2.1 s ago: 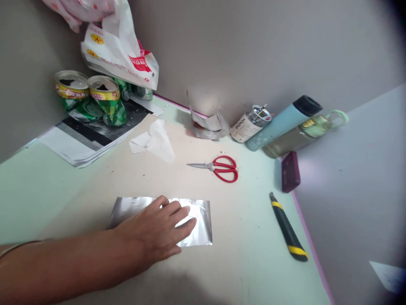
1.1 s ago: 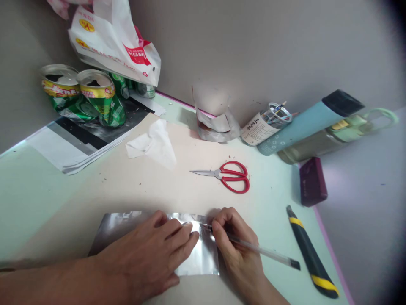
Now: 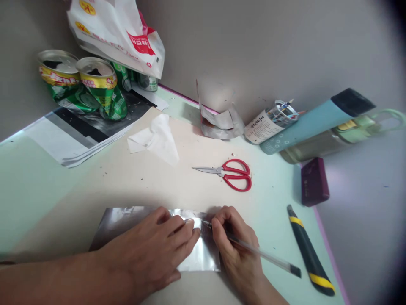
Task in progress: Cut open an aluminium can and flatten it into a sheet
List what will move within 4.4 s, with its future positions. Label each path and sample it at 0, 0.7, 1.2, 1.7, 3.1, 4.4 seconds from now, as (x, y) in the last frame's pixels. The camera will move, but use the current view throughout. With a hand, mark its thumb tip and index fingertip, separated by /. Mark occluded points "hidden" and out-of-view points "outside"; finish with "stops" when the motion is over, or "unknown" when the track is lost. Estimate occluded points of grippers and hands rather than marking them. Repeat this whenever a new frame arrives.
left hand: (183, 266)/(196, 234) (182, 268)/(196, 238) (181, 267)/(195, 238) (182, 267)/(196, 236) (182, 252)/(198, 240) (185, 266)/(196, 241)

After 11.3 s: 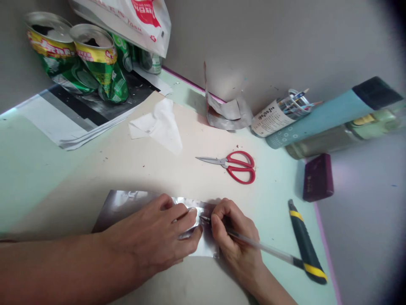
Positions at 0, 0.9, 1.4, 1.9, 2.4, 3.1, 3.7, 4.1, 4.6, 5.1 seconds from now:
clear ballpoint pen: (253, 242) (253, 244) (254, 245) (254, 247) (275, 230) (255, 246) (246, 243) (244, 245) stops
flattened aluminium sheet: (159, 224) (159, 223) (159, 223) (160, 223) (166, 220) (169, 241) (160, 245) (158, 247) stops
left hand: (187, 243)/(198, 228) (186, 239)/(196, 227) (185, 238)/(196, 229) (185, 239)/(197, 229) (181, 247)/(197, 227) (188, 231)/(202, 203) (191, 241)/(185, 217) (185, 225)/(181, 220) stops
right hand: (213, 214)/(219, 229) (212, 216)/(218, 231) (213, 216)/(219, 231) (212, 219)/(220, 235) (250, 196)/(237, 190) (228, 219)/(229, 206) (219, 222)/(217, 210) (216, 224)/(215, 211) stops

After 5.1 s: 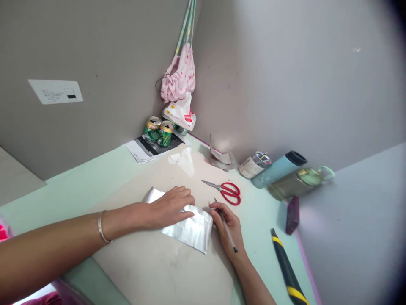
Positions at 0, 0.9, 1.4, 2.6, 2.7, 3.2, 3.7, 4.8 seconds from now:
clear ballpoint pen: (226, 227) (221, 226) (223, 228) (227, 226) (227, 226) (227, 227) (233, 227) (288, 298)
red-handled scissors: (223, 189) (223, 189) (223, 189) (223, 189) (223, 189) (223, 189) (223, 189) (253, 253)
left hand: (193, 213)/(191, 211) (191, 211)/(189, 208) (191, 211)/(189, 208) (171, 174)/(174, 177) (163, 178)/(170, 182) (172, 187)/(183, 185) (184, 177)/(182, 177) (204, 185)/(199, 187)
right hand: (211, 209)/(210, 209) (211, 212)/(207, 211) (209, 211)/(208, 212) (213, 209)/(207, 212) (213, 209)/(207, 213) (213, 209)/(207, 213) (219, 204)/(216, 206) (260, 264)/(266, 263)

